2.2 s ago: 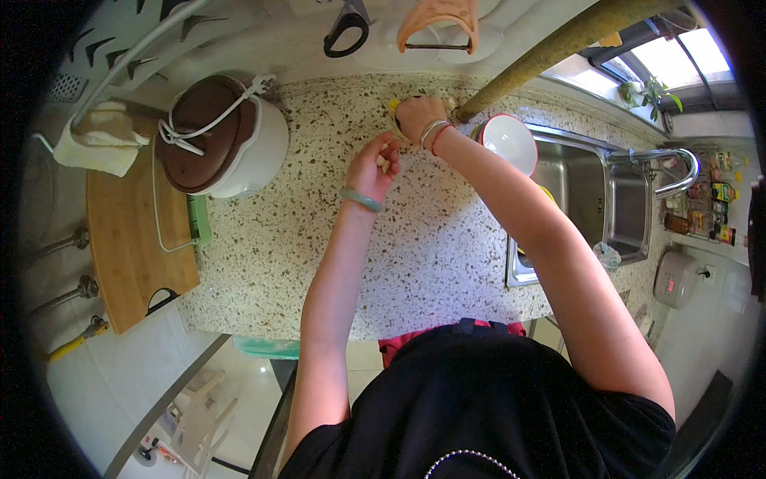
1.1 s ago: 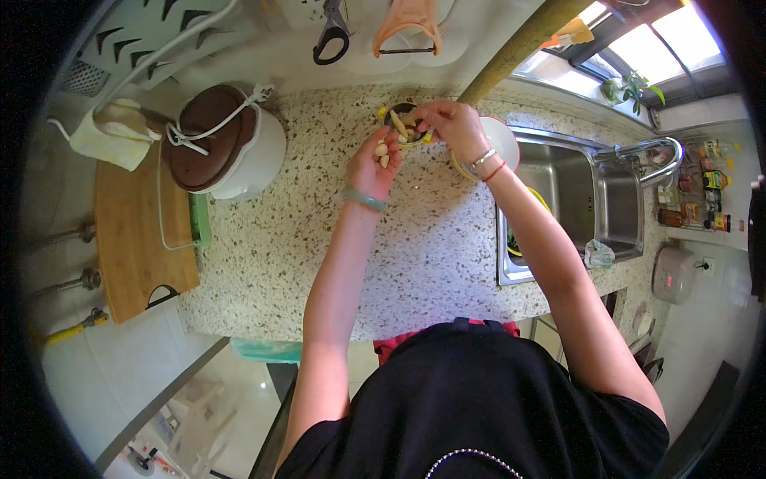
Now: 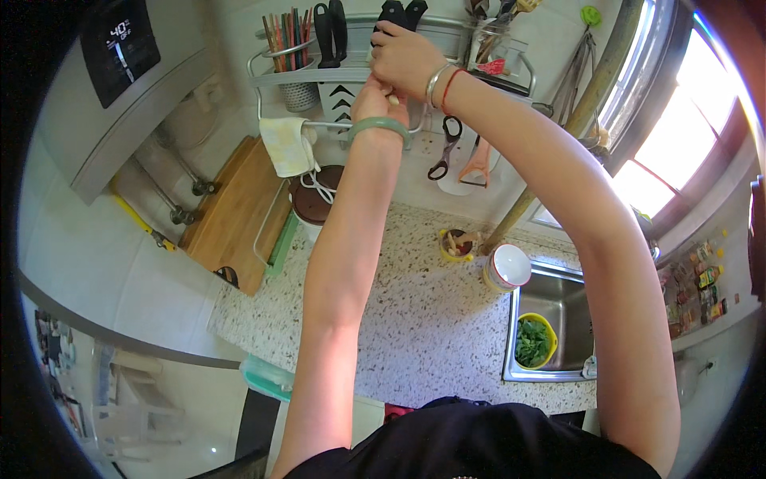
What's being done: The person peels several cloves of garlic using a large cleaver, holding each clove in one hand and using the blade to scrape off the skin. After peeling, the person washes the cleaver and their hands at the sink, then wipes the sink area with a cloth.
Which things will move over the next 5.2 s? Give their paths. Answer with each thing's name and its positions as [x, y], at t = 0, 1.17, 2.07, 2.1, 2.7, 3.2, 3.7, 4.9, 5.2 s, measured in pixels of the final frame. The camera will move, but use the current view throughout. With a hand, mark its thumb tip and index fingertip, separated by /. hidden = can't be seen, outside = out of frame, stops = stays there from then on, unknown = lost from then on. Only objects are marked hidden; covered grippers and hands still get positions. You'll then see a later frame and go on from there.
steel cleaver with black handle: [390, 17] hidden [594, 331] [594, 335] [561, 379] [563, 371] [564, 363] [555, 352] [558, 362]
handful of garlic cloves: [390, 96] [414, 171] [539, 369] [541, 371] hidden hidden [573, 343] [561, 339] [566, 341]
left hand: [373, 74]/[381, 65] [404, 135]/[414, 130] [542, 362]/[544, 357] [544, 365]/[545, 360] [559, 359]/[559, 356] [570, 354]/[568, 349] [566, 347]/[567, 345] [549, 351]/[545, 344] [556, 343]/[561, 343]
right hand: [391, 84]/[390, 72] outside [596, 363]/[604, 360] [598, 366]/[605, 362] [580, 382]/[585, 363] [580, 367]/[585, 350] [577, 362]/[584, 343] [572, 355]/[571, 339] [576, 359]/[578, 340]

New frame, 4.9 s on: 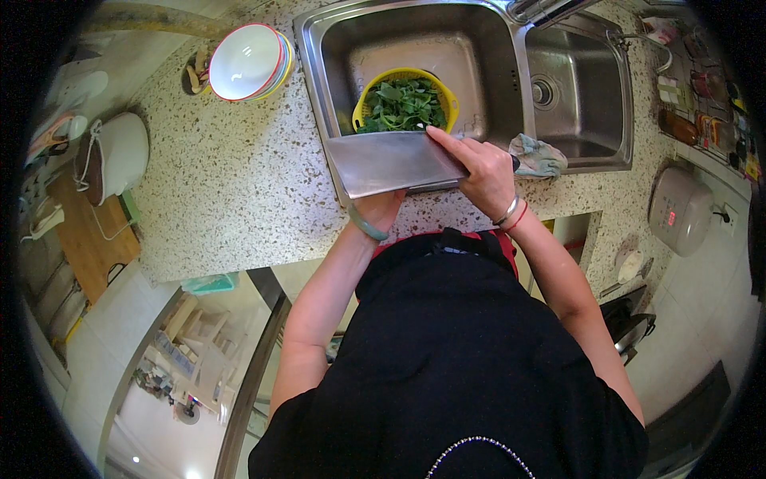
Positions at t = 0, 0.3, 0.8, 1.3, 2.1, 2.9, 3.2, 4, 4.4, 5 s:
steel cleaver with black handle: [403, 163] [400, 191] [394, 193] [400, 183] [403, 141] [393, 190] [399, 189] [468, 86] [422, 92] [413, 119]
handful of garlic cloves: [423, 127] [421, 139] [423, 141] [418, 142] hidden [422, 136] [422, 136] [404, 161] [399, 164] [382, 188]
left hand: [390, 162]/[394, 141] [386, 156]/[415, 142] [391, 152]/[414, 144] [389, 153]/[409, 145] [417, 156]/[415, 142] [391, 150]/[414, 140] [398, 151]/[410, 142] [423, 156]/[420, 154] [423, 154]/[418, 161] [408, 182]/[406, 182]
right hand: [455, 156]/[435, 131] [455, 171]/[441, 141] [449, 176]/[438, 139] [454, 171]/[434, 138] [438, 150]/[430, 126] [449, 172]/[438, 143] [452, 170]/[443, 140] [439, 152]/[444, 143] [436, 166]/[440, 129] [421, 194]/[425, 168]

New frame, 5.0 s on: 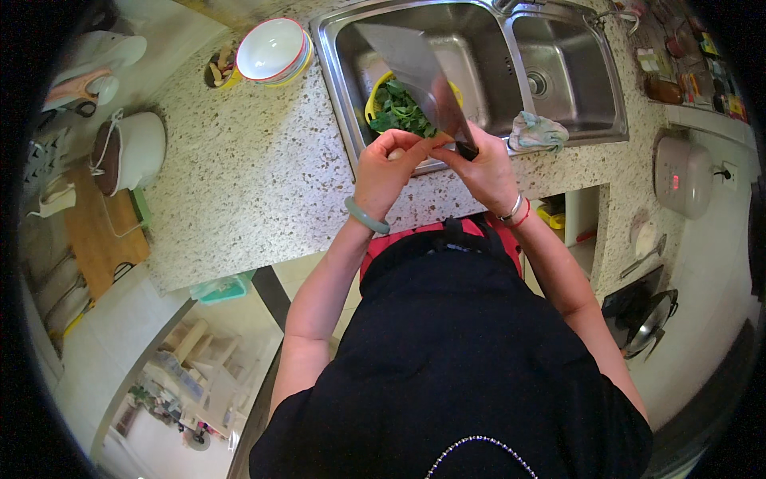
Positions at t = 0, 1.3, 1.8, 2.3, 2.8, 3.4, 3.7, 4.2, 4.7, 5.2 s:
steel cleaver with black handle: [425, 84] [376, 158] [213, 269] [201, 276] [203, 269] [203, 268] [199, 270] [243, 207] [443, 132] [405, 173]
handful of garlic cloves: [400, 153] [357, 246] [247, 305] [238, 290] [233, 291] [226, 291] [222, 292] [268, 256] [375, 214] [396, 177]
left hand: [424, 144]/[422, 147] [348, 247]/[353, 237] [244, 312]/[245, 305] [226, 291]/[231, 285] [245, 273]/[251, 270] [222, 294]/[224, 286] [221, 298]/[223, 287] [266, 262]/[269, 245] [391, 206]/[391, 199] [365, 152]/[382, 137]
right hand: [438, 152]/[439, 127] [368, 236]/[368, 226] [246, 303]/[245, 295] [224, 299]/[225, 288] [224, 293]/[226, 285] [224, 293]/[226, 283] [222, 296]/[224, 289] [272, 259]/[274, 249] [406, 199]/[413, 191] [455, 170]/[447, 144]

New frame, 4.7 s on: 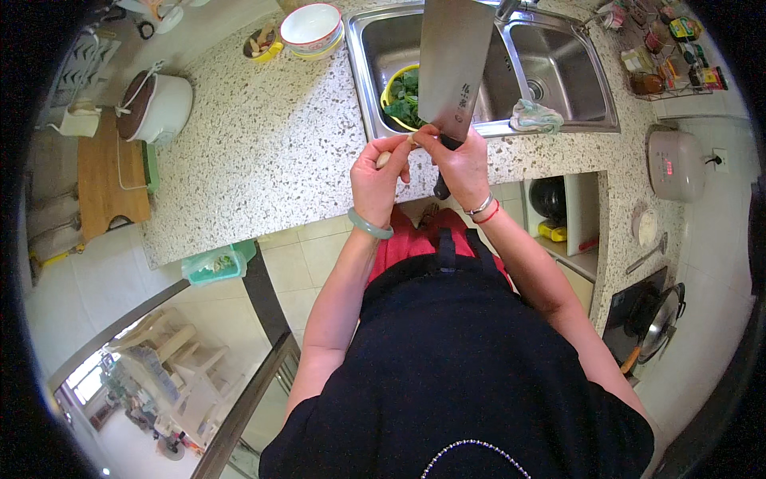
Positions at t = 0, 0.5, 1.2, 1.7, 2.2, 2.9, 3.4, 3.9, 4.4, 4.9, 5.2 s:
steel cleaver with black handle: [454, 78] [420, 117] [423, 118] [422, 109] [420, 108] [424, 110] [441, 81] [449, 73] [430, 98] stops
handful of garlic cloves: [390, 153] [413, 117] [445, 68] [440, 65] [433, 70] [434, 83] [412, 98] [418, 101] [444, 59] [443, 67] [441, 68]
left hand: [406, 144]/[406, 141] [386, 100]/[401, 91] [432, 76]/[439, 74] [426, 69]/[436, 72] [414, 76]/[427, 78] [408, 93]/[422, 87] [422, 89]/[419, 88] [420, 89]/[424, 88] [434, 65]/[440, 63] [438, 70]/[438, 70] [431, 74]/[434, 71]
right hand: [421, 137]/[427, 132] [465, 119]/[457, 90] [460, 105]/[457, 74] [456, 99]/[454, 72] [452, 98]/[449, 71] [460, 103]/[452, 78] [471, 94]/[468, 81] [472, 93]/[470, 83] [465, 93]/[460, 65] [461, 97]/[457, 63] [464, 101]/[457, 66]

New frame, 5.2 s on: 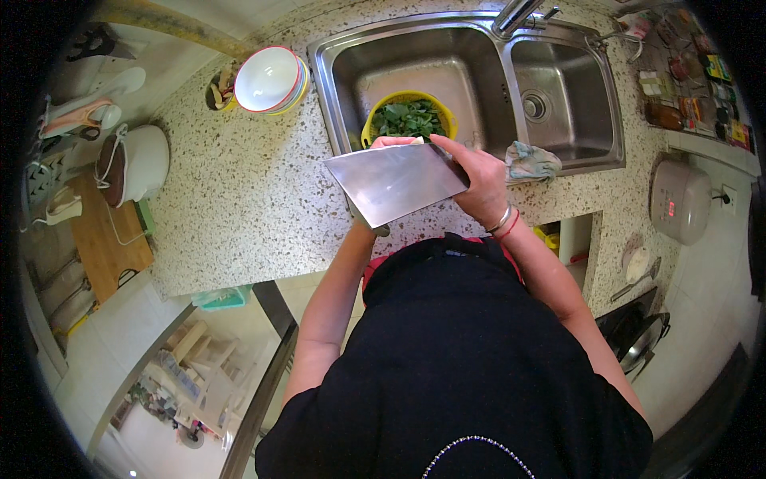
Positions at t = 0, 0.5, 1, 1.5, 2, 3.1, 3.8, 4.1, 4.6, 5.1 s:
steel cleaver with black handle: [401, 181] [397, 181] [397, 178] [395, 175] [402, 140] [413, 117] [404, 137] [401, 140] [412, 136] [399, 173]
handful of garlic cloves: [418, 141] hidden hidden hidden hidden [403, 149] [402, 155] [402, 155] [409, 151] [408, 140]
left hand: [404, 154]/[410, 142] [407, 162]/[410, 149] [413, 165]/[410, 148] [408, 164]/[409, 150] [403, 154]/[403, 146] [399, 146]/[408, 138] [403, 152]/[408, 148] [402, 155]/[408, 151] [409, 151]/[414, 148] [416, 165]/[408, 142]
right hand: [444, 175]/[435, 139] [440, 171]/[426, 143] [442, 169]/[423, 144] [439, 167]/[421, 143] [438, 150]/[433, 133] [437, 147]/[434, 133] [438, 155]/[438, 138] [435, 157]/[429, 137] [437, 158]/[437, 144] [441, 170]/[434, 146]

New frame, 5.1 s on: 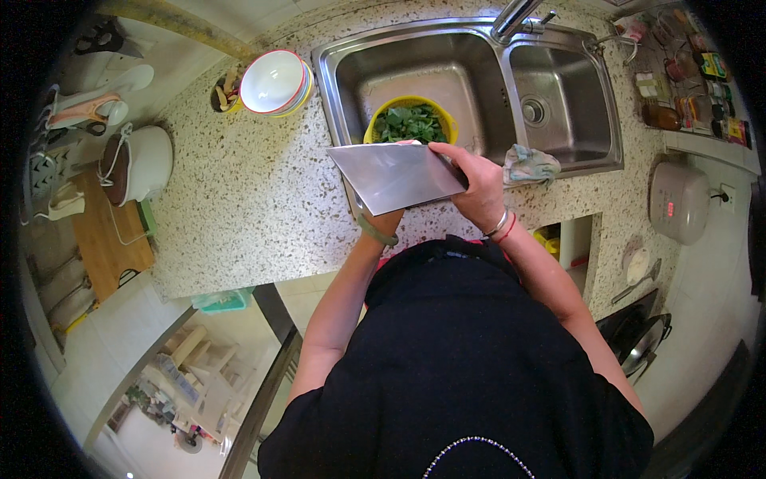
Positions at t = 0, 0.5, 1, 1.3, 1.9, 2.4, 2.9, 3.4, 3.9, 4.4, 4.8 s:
steel cleaver with black handle: [401, 175] [393, 191] [402, 185] [398, 178] [406, 156] [401, 171] [394, 190] [401, 184] [421, 164] [403, 188] [402, 187]
left hand: [418, 167]/[409, 144] [410, 166]/[408, 150] [417, 174]/[407, 156] [410, 182]/[407, 163] [403, 162]/[403, 157] [402, 161]/[403, 147] [414, 162]/[412, 146] [412, 171]/[408, 151] [416, 171]/[414, 163] [400, 165]/[408, 143] [408, 162]/[412, 144]
right hand: [442, 172]/[435, 147] [437, 180]/[432, 154] [443, 178]/[436, 158] [444, 170]/[432, 150] [456, 164]/[439, 141] [452, 171]/[437, 149] [444, 180]/[433, 154] [444, 179]/[436, 155] [460, 166]/[451, 150] [451, 177]/[441, 153] [452, 177]/[442, 153]

